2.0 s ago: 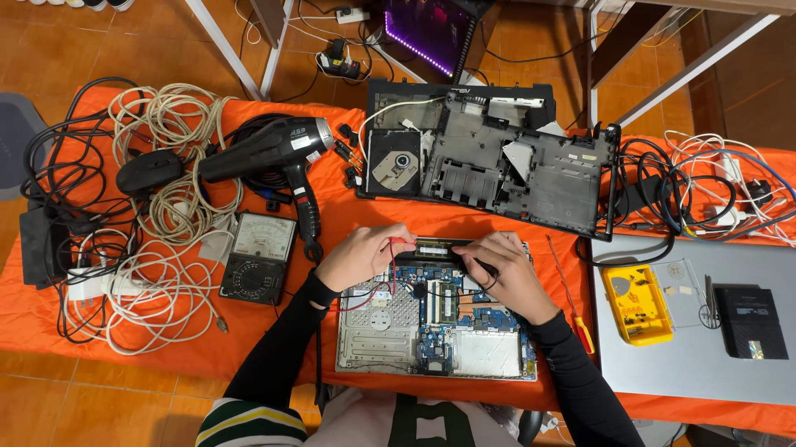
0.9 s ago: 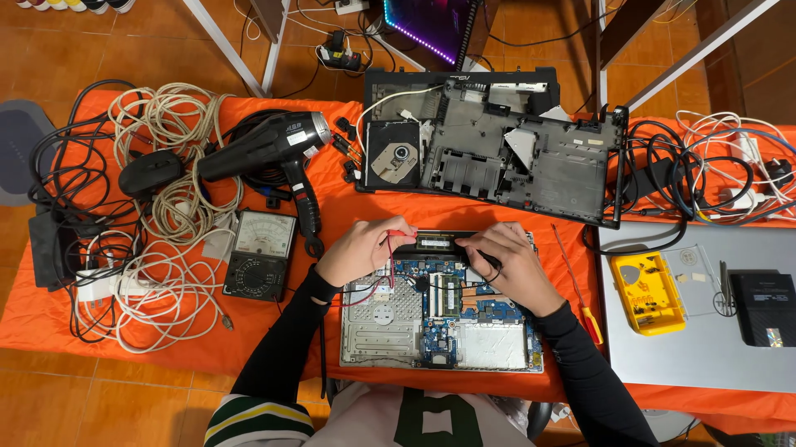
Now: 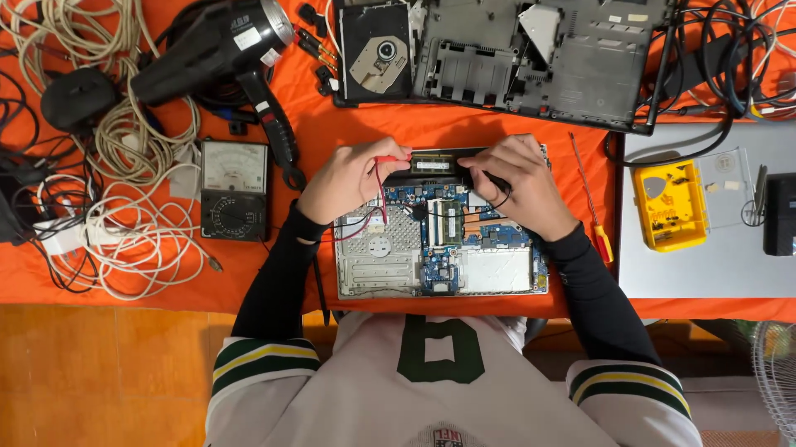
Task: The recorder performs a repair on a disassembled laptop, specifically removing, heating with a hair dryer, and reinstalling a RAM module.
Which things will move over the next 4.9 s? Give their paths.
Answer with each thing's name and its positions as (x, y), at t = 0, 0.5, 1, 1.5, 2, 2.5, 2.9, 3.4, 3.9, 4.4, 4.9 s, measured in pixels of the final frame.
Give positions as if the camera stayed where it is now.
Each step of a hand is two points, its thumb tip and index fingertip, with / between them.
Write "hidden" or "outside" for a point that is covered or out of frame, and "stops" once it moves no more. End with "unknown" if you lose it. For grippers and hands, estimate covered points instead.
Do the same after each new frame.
red multimeter probe: (387, 159) (394, 156) (393, 163) (385, 161) (418, 183) (427, 196) (243, 169) outside (64, 182) (81, 186) (81, 186)
black multimeter probe: (493, 178) (493, 182) (493, 187) (495, 180) (463, 179) (464, 184) (281, 144) outside (65, 166) hidden hidden
left hand: (399, 166)/(395, 155) (396, 161)/(400, 149) (402, 166)/(400, 159) (399, 174)/(395, 161) (434, 185)/(433, 168) (459, 201)/(463, 179) (276, 161)/(260, 154) outside (68, 189)/(51, 157) (35, 193)/(18, 167) (425, 173)/(425, 140)
right hand: (471, 177)/(466, 162) (470, 178)/(467, 168) (471, 188)/(468, 174) (475, 180)/(470, 165) (470, 188)/(466, 167) (468, 193)/(476, 162) (472, 182)/(480, 148) (475, 174)/(481, 146) (478, 173)/(481, 146) (488, 166)/(488, 146) (479, 169)/(479, 149)

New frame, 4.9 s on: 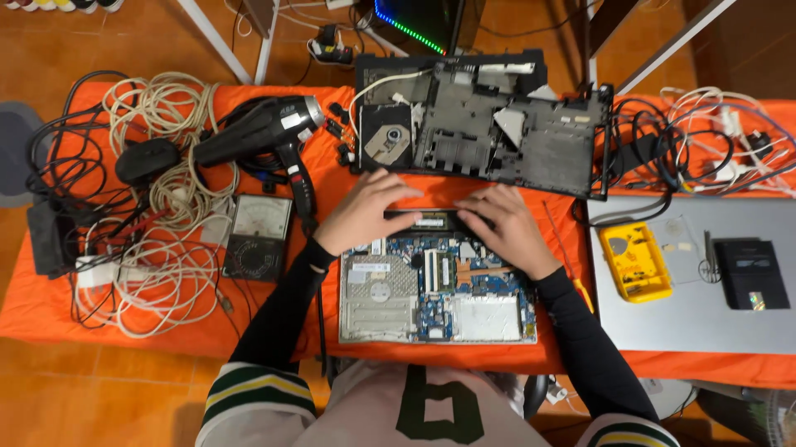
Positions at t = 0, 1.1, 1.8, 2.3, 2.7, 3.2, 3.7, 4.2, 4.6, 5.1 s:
green RAM module with white label: (432, 221) (436, 209) (435, 206) (435, 204) (435, 206) (437, 207) (435, 206) (437, 208) (437, 206) (437, 217)
left hand: (419, 221)/(418, 196) (419, 221)/(415, 206) (417, 217)/(412, 210) (417, 216)/(413, 209) (418, 216)/(413, 209) (418, 219)/(411, 214) (416, 216)/(407, 212) (416, 216)/(409, 213) (419, 225)/(412, 208) (423, 235)/(421, 210)
right hand: (463, 218)/(462, 202) (455, 221)/(460, 202) (456, 220)/(461, 210) (456, 219)/(459, 209) (457, 220)/(462, 210) (459, 218)/(466, 210) (458, 217)/(466, 209) (457, 227)/(462, 203) (456, 229)/(462, 206) (456, 235)/(459, 210)

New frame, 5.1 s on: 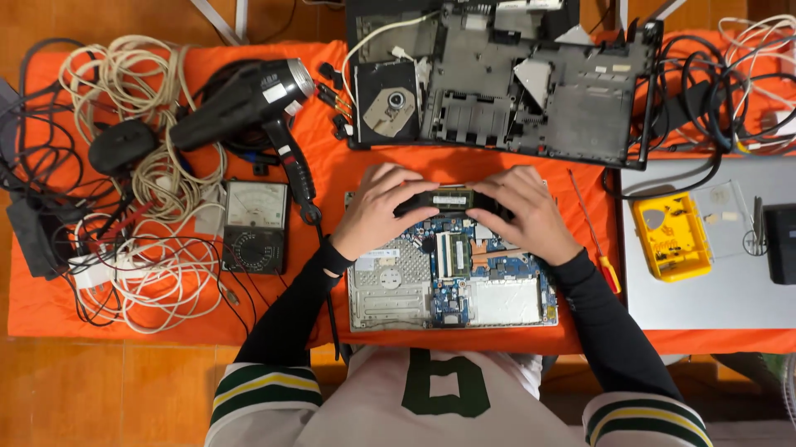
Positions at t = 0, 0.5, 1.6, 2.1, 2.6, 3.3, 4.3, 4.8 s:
green RAM module with white label: (450, 199) (449, 196) (515, 153) (587, 118) hidden hidden (567, 155) (567, 155)
translucent pink tester screwdriver: hidden hidden (536, 272) (536, 272) (536, 272) (536, 272) (529, 275) (506, 306)
left hand: (434, 215)/(432, 186) (433, 208)/(431, 180) (424, 225)/(422, 194) (425, 218)/(424, 195) (430, 219)/(426, 198) (454, 290)/(458, 231) (443, 290)/(450, 241) (444, 282)/(447, 229)
right hand: (471, 215)/(475, 187) (472, 213)/(473, 184) (528, 178)/(543, 157) (589, 142)/(606, 128) (593, 149)/(604, 153) (554, 269)/(562, 264) (559, 259)/(564, 254) (561, 283)/(562, 272)

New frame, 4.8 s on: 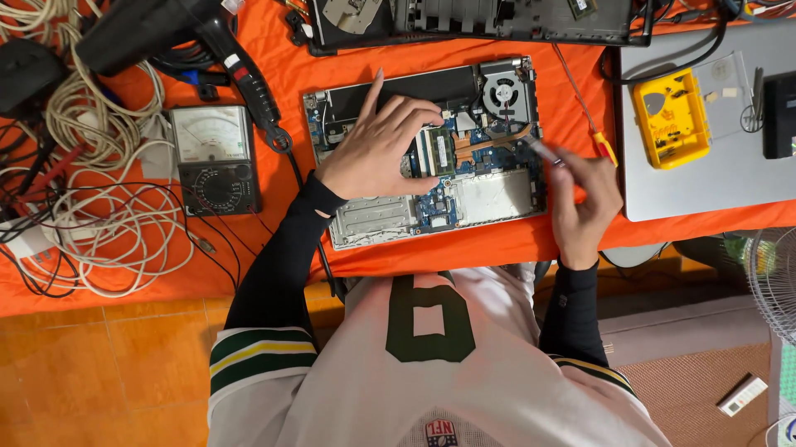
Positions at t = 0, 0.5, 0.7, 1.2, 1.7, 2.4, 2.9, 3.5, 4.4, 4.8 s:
green RAM module with white label: (442, 150) (442, 150) (442, 150) (442, 150) (442, 150) (435, 154) (433, 154) (397, 123) (422, 151) (437, 125)
translucent pink tester screwdriver: (537, 147) (480, 181) (477, 182) (474, 183) (473, 185) (477, 187) (508, 159) (569, 159) stops
left hand: (434, 184)/(433, 121) (437, 186)/(428, 127) (435, 185)/(428, 129) (434, 184)/(425, 127) (435, 186)/(423, 130) (437, 187)/(426, 130) (442, 186)/(427, 131) (417, 153)/(393, 84) (425, 182)/(415, 107) (419, 165)/(422, 121)
right hand: (561, 166)/(562, 153) (491, 200)/(498, 188) (489, 201)/(493, 189) (487, 200)/(487, 188) (488, 202)/(485, 187) (488, 201)/(487, 187) (528, 182)/(534, 163) (575, 173)/(582, 165) (440, 109)/(447, 113) (464, 108)/(463, 111)

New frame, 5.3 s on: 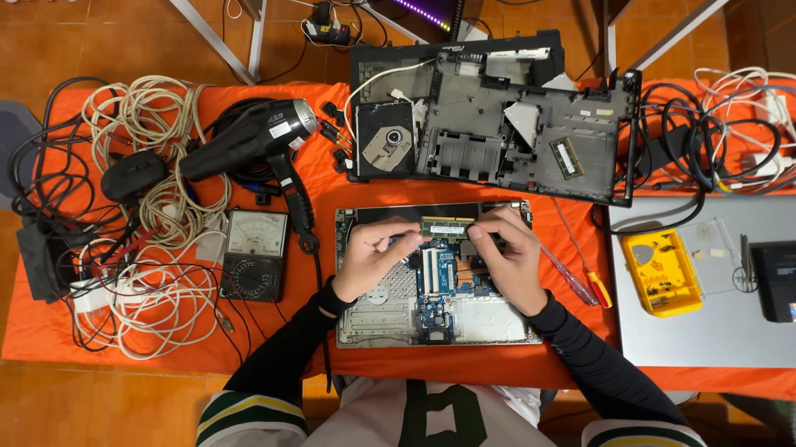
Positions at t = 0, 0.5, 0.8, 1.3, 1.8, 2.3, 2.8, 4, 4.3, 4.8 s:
left hand: (416, 242)/(424, 229) (408, 240)/(418, 220) (421, 257)/(435, 243) (414, 239)/(429, 236) (413, 239)/(431, 231) (412, 236)/(421, 245) (413, 237)/(419, 241) (416, 238)/(432, 225) (416, 238)/(431, 227) (422, 253)/(440, 231)
right hand: (473, 232)/(474, 231) (465, 236)/(466, 232) (469, 239)/(468, 233) (463, 244)/(464, 238) (459, 246)/(457, 233) (461, 243)/(464, 239) (463, 242)/(465, 238) (465, 241)/(464, 232) stops

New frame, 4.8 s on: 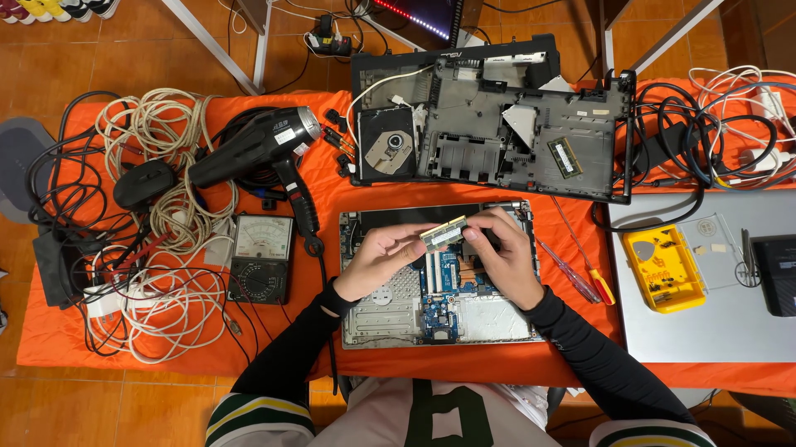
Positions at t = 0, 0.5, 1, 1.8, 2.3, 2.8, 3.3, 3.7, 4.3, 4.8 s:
green RAM module with white label: (444, 233) (444, 229) (442, 245) (354, 176) (206, 151) (166, 185) (259, 160) (351, 162) (373, 180) (375, 162)
black hair dryer: (262, 144) (262, 144) (262, 144) (262, 144) (272, 138) (270, 122) (451, 171) (513, 189) (536, 191) (532, 189)
left hand: (425, 248)/(442, 227) (421, 240)/(436, 223) (422, 262)/(442, 218) (362, 185)/(353, 154) (215, 161)/(200, 158) (164, 189)/(140, 183) (261, 165)/(233, 151) (357, 169)/(336, 146) (383, 185)/(360, 162) (373, 176)/(354, 147)
right hand: (466, 234)/(466, 224) (460, 240)/(466, 208) (454, 257)/(457, 227) (446, 243)/(437, 225) (297, 185)/(310, 154) (292, 158)/(304, 147) (446, 220)/(452, 213) (496, 234)/(494, 235) (508, 250)/(500, 224) (512, 244)/(502, 227)

